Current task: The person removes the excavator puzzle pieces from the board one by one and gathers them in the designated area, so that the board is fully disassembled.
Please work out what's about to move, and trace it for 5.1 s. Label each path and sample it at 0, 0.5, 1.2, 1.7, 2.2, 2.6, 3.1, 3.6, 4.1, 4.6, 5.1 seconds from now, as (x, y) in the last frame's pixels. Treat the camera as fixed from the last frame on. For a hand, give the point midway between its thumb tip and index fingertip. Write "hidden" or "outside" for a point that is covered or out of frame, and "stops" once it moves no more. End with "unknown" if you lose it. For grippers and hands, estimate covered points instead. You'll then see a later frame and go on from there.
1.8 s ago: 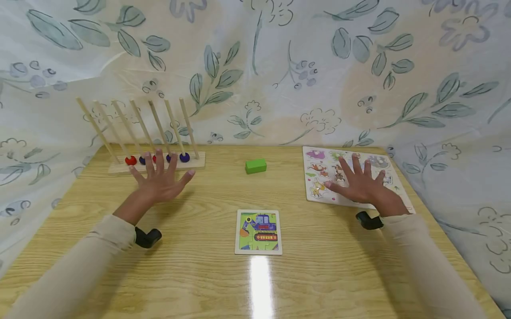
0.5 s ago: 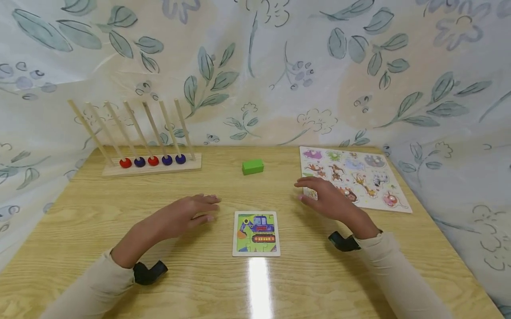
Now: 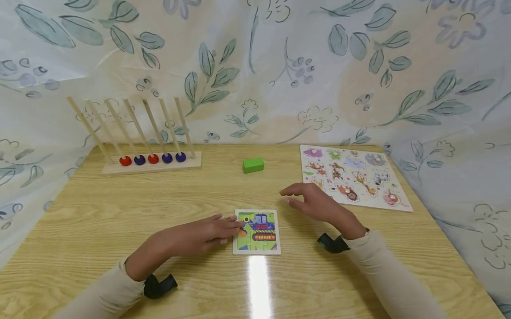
green jigsaw piece with excavator arm joint: (245, 218) (245, 218) (245, 218) (245, 218) (245, 218) (243, 216) (242, 216) (243, 215) (245, 214) (257, 209) (269, 208)
left hand: (235, 237) (244, 245) stops
right hand: (285, 197) (269, 206) (253, 213) (246, 214) (243, 211) (243, 210) (244, 210) (243, 210) (245, 207) (258, 203) (270, 201)

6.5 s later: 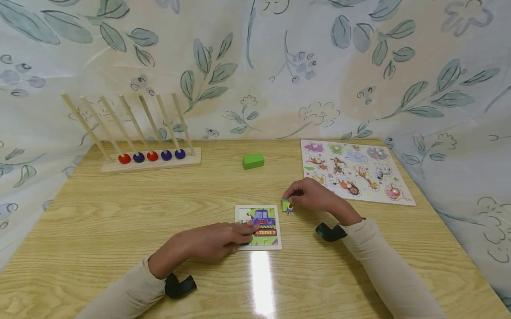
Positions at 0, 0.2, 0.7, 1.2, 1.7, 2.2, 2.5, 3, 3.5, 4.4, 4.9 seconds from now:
right hand: (289, 200) (289, 199) (285, 196) (277, 200) (266, 203) (256, 207) (252, 209) (251, 212) (250, 212) (253, 206) (253, 211)

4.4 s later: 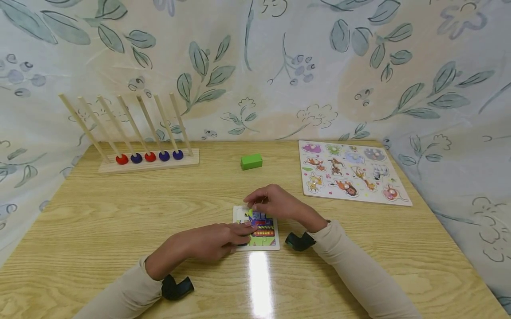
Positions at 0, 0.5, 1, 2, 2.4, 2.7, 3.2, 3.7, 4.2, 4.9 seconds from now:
jigsaw piece with blue excavator cab: (255, 214) (253, 214) (256, 213) (275, 209) (288, 206) (293, 205) (300, 206) (301, 207) stops
right hand: (251, 206) (251, 211) (253, 210) (276, 203) (287, 202) (293, 200) (301, 201) (303, 202) (304, 200) (294, 201)

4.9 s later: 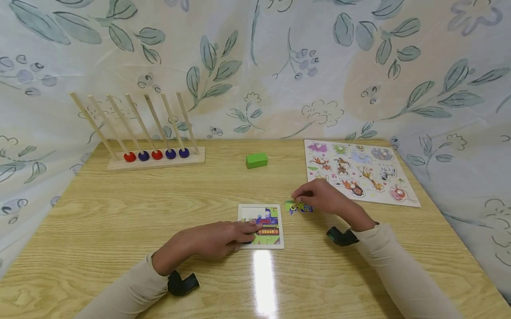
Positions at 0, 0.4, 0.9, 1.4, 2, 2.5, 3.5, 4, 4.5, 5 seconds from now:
right hand: (297, 200) (289, 202) (278, 204) (269, 209) (267, 213) (266, 214) (267, 208) (269, 208) stops

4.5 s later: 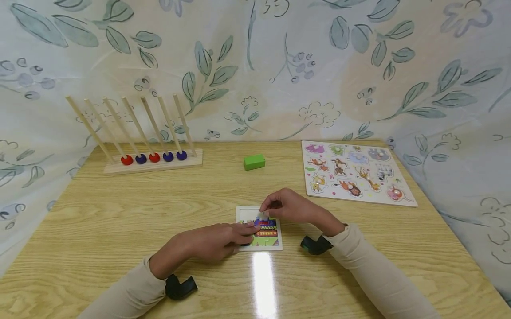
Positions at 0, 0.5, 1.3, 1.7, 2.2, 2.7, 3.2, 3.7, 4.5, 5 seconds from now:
green jigsaw corner piece with blue stripe: (267, 214) (271, 214) (286, 211) (298, 209) (309, 209) (316, 210) (319, 209) (320, 209) hidden hidden
right hand: (266, 214) (268, 213) (287, 206) (298, 204) (309, 203) (315, 204) (319, 203) (321, 202) (306, 206) (294, 214)

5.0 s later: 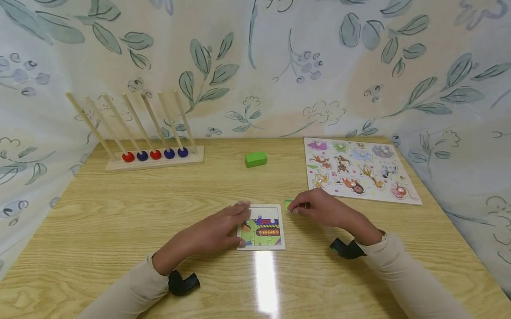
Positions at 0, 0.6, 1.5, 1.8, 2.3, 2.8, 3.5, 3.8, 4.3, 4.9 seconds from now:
jigsaw piece with orange excavator bucket: (248, 227) (248, 227) (248, 227) (248, 227) (248, 227) (246, 225) (249, 221) (258, 219) (276, 216) (289, 218)
right hand: (295, 212) (267, 218) (254, 222) (252, 219) (249, 219) (248, 222) (253, 214) (261, 210) (278, 209) (292, 212)

